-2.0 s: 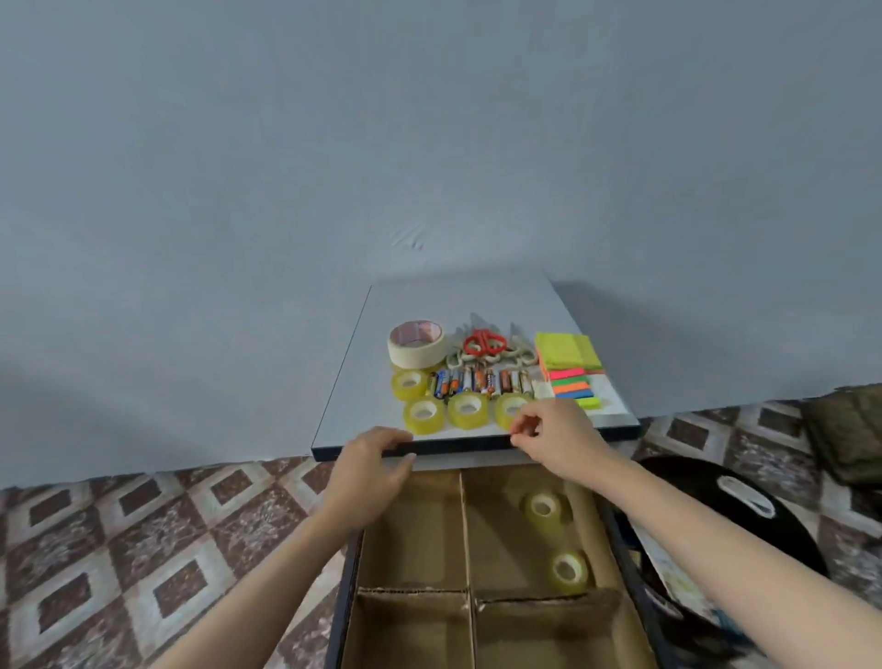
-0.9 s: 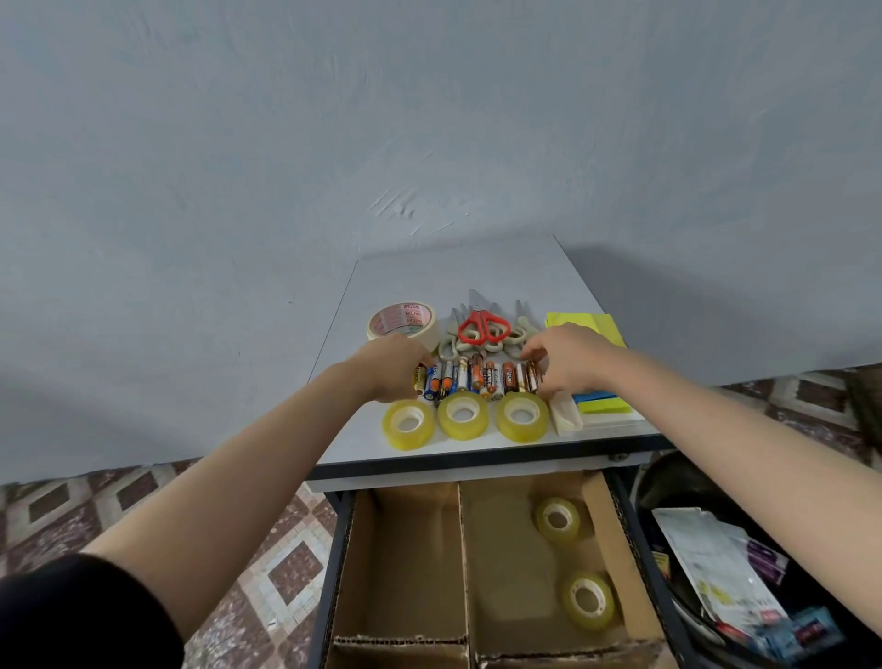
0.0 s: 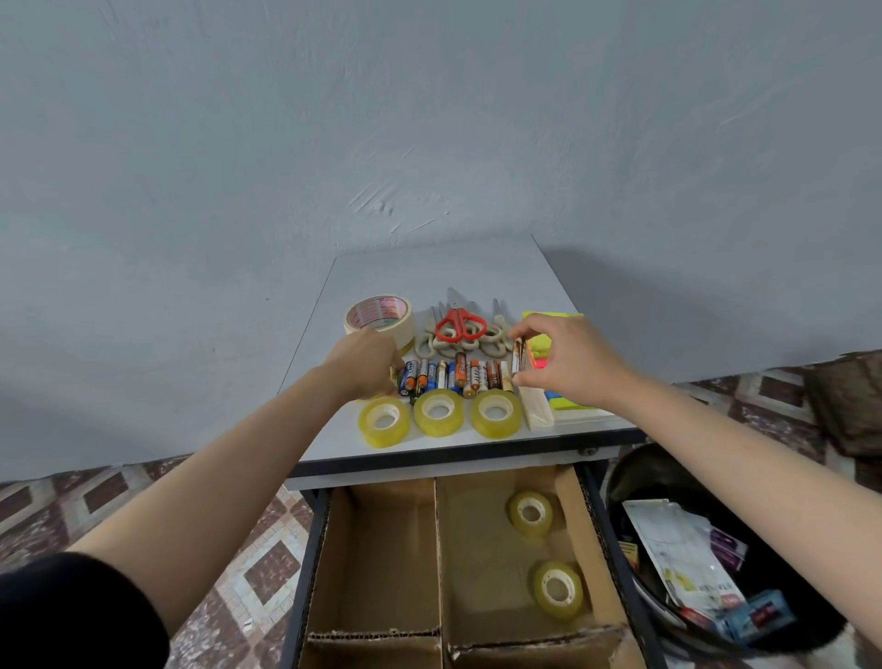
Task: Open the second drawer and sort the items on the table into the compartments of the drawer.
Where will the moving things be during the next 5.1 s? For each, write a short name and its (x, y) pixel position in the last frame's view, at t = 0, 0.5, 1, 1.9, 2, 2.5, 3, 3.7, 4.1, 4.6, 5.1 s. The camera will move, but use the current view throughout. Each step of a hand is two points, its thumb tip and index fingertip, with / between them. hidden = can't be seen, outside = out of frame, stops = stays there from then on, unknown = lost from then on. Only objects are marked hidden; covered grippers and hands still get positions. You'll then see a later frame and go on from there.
black and gold battery: (394, 375) (383, 347) (333, 592) outside outside outside outside stops
slim white and gold battery: (517, 357) (512, 362) (440, 640) (399, 639) (400, 626) (400, 628) (401, 651) outside outside outside outside
left hand: (397, 386)/(403, 363) (391, 370)/(389, 325) (354, 602)/(355, 538) outside outside outside outside/(355, 634) (308, 650)/(317, 595) (303, 644)/(314, 592) (316, 643)/(319, 595) (363, 552)/(363, 535)
right hand: (509, 377)/(504, 336) (502, 383)/(499, 346) (430, 618)/(420, 596) (401, 650)/(390, 607) (400, 636)/(389, 595) (402, 638)/(391, 600) (408, 664)/(383, 627) outside outside outside (486, 503)/(485, 517)

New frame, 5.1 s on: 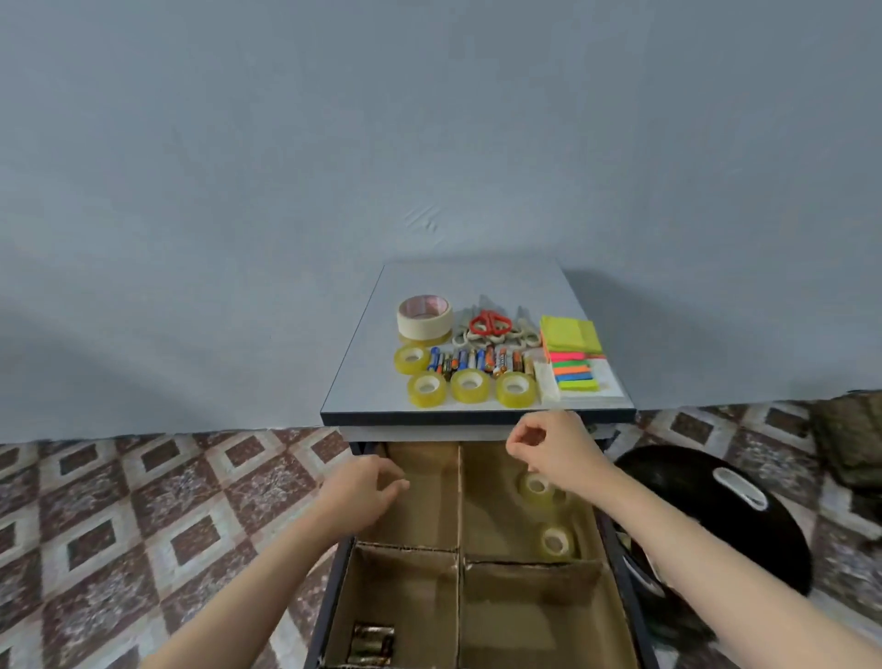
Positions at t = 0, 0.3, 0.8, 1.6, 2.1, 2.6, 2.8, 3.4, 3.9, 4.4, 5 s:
red-orange battery: (499, 359) (499, 359) (499, 359) (472, 320) (404, 530) (390, 602) hidden hidden hidden (378, 614) (378, 614)
slim white and yellow battery: (529, 364) (529, 364) (527, 362) (531, 333) (493, 514) (453, 544) (457, 545) (458, 545) (457, 545) (394, 592) (381, 598)
left hand: (408, 477)/(407, 469) (443, 373)/(443, 375) (494, 356)/(502, 332) (481, 330)/(485, 303) (418, 516)/(421, 511) (383, 595)/(408, 584) (386, 592)/(408, 588) (380, 591)/(395, 598) (380, 589)/(394, 596) (355, 558)/(358, 519) (345, 550)/(358, 525)
right hand: (505, 444)/(504, 451) (546, 374)/(537, 381) (528, 361)/(514, 347) (528, 344)/(519, 317) (484, 504)/(477, 501) (455, 561)/(442, 535) (457, 557)/(451, 533) (457, 555)/(447, 535) (456, 557)/(446, 537) (412, 595)/(401, 598) (406, 601)/(393, 599)

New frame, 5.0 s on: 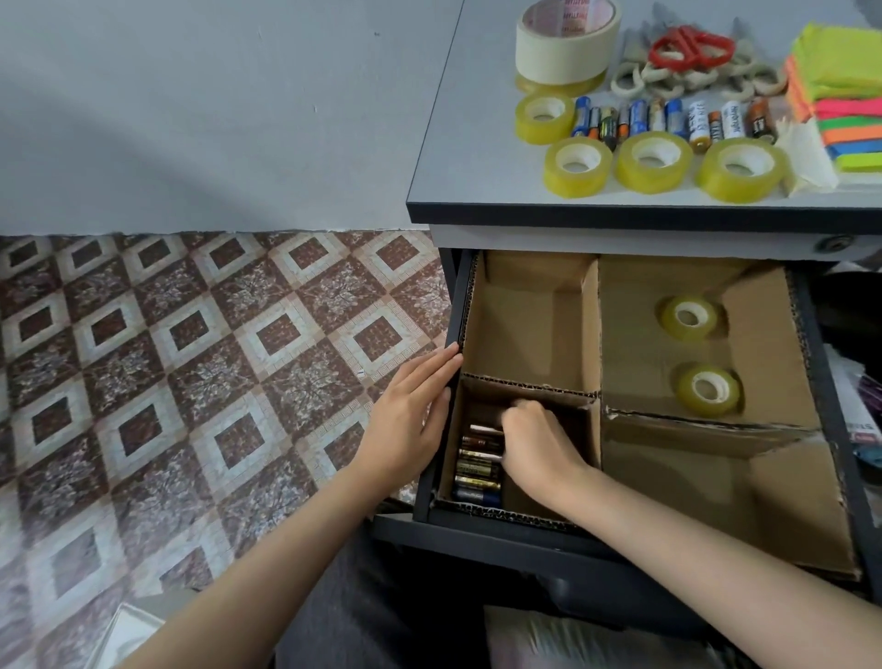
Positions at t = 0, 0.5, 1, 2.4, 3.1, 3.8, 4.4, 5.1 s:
slim grey and orange battery: (715, 127) (715, 127) (715, 127) (695, 117) (701, 110) (593, 259) (508, 432) hidden
white battery with black lettering: (733, 120) (733, 120) (733, 120) (736, 118) (729, 118) (707, 170) (596, 349) (612, 346)
left hand: (448, 384)/(459, 354) (453, 388)/(460, 361) (530, 260)/(531, 242) (717, 113)/(719, 106) (722, 127)/(722, 73) (596, 283)/(607, 225) (508, 431)/(507, 429) (487, 408)/(497, 401)
right hand: (515, 435)/(496, 429) (516, 439)/(496, 428) (648, 307)/(634, 315) (743, 117)/(712, 93) (726, 133)/(725, 54) (696, 170)/(689, 157) (591, 334)/(571, 341) (612, 321)/(579, 346)

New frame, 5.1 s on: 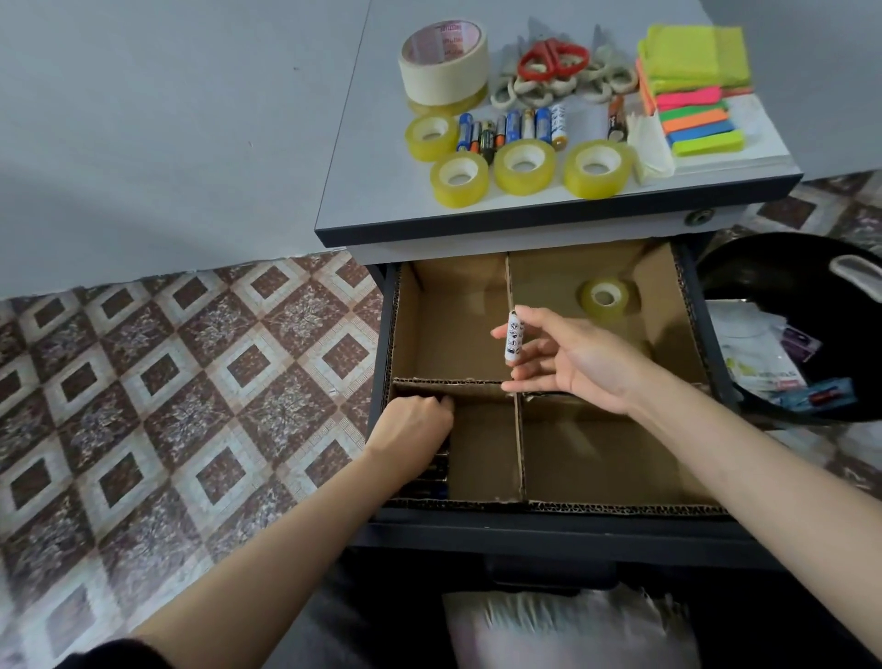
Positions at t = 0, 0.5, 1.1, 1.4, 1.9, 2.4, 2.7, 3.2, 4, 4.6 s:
white battery with black lettering: (514, 337) (521, 335) (441, 424) (417, 413) (419, 412) (426, 410) stops
left hand: (427, 409)/(439, 401) (431, 421)/(444, 416) (389, 343)/(403, 327) (391, 351)/(406, 329) (394, 353)/(404, 330) (394, 351)/(405, 329) (395, 351)/(406, 329) (405, 348)/(407, 328) (452, 119)/(452, 117) (466, 149)/(478, 100)
right hand: (509, 314)/(487, 340) (518, 365)/(499, 346) (454, 422)/(444, 415) (427, 408)/(420, 398) (430, 402)/(435, 415) (453, 434)/(446, 424) (460, 441)/(444, 423) (453, 411)/(446, 413) (627, 115)/(614, 105) (611, 133)/(604, 95)

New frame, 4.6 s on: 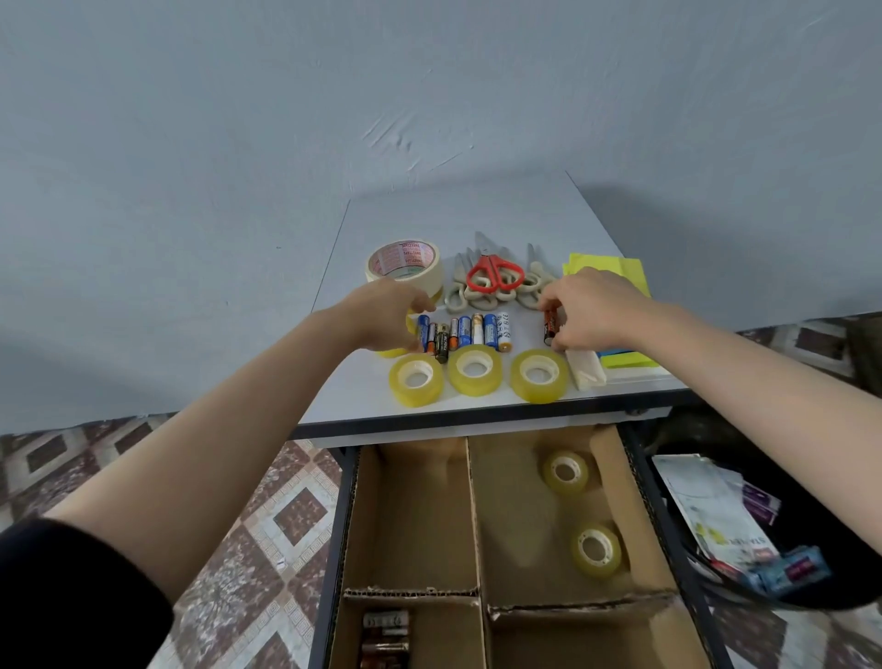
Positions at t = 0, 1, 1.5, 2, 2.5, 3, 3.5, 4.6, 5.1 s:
blue battery: (423, 330) (406, 410) (412, 658) outside outside outside outside stops
orange and black battery: (550, 326) (475, 373) (467, 603) (473, 557) (473, 538) (471, 538) (472, 546) hidden outside
left hand: (423, 345)/(434, 302) (419, 421)/(438, 372) (398, 608)/(435, 629) (441, 655)/(438, 664) outside outside (392, 609)/(403, 578) (351, 598)/(360, 539) (360, 598)/(363, 543)
right hand: (548, 338)/(539, 305) (460, 376)/(443, 359) (457, 549)/(451, 601) (463, 533)/(460, 564) (463, 535)/(464, 548) (460, 532)/(463, 549) (460, 534)/(459, 545) outside (435, 664)/outside

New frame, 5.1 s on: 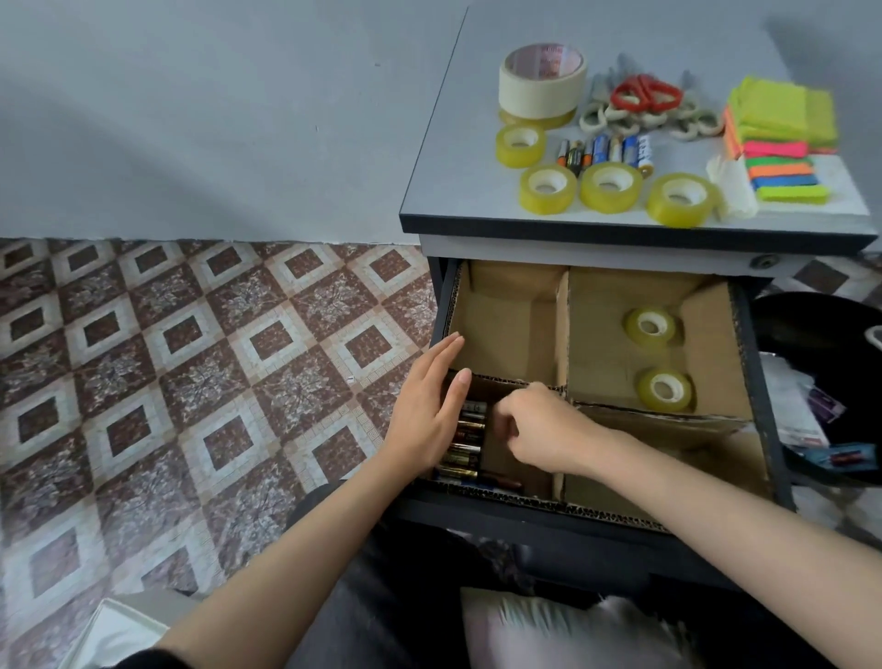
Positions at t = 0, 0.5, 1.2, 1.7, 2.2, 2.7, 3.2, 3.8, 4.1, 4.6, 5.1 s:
black and green battery: (575, 156) (575, 156) (575, 156) (573, 158) (572, 149) (616, 50) (518, 372) (510, 459) (511, 471) (499, 468) (499, 468)
white battery with orange end: (645, 153) (645, 153) (645, 153) (644, 156) (646, 151) (615, 254) (577, 379) (552, 376) (551, 377) (552, 377) (503, 454)
left hand: (467, 367)/(465, 335) (484, 306)/(488, 290) (580, 140)/(580, 124) (578, 172)/(577, 147) (578, 171)/(576, 124) (616, 89)/(619, 21) (508, 395)/(524, 342) (499, 460)/(519, 444) (503, 460)/(513, 453) (492, 379)/(493, 369) (461, 372)/(459, 332)
right hand: (517, 431)/(506, 441) (656, 319)/(652, 326) (652, 154)/(645, 129) (630, 173)/(633, 124) (632, 163)/(632, 119) (645, 152)/(643, 106) (568, 379)/(563, 362) (546, 382)/(542, 359) (543, 382)/(540, 358) (548, 382)/(540, 353) (513, 457)/(506, 456)

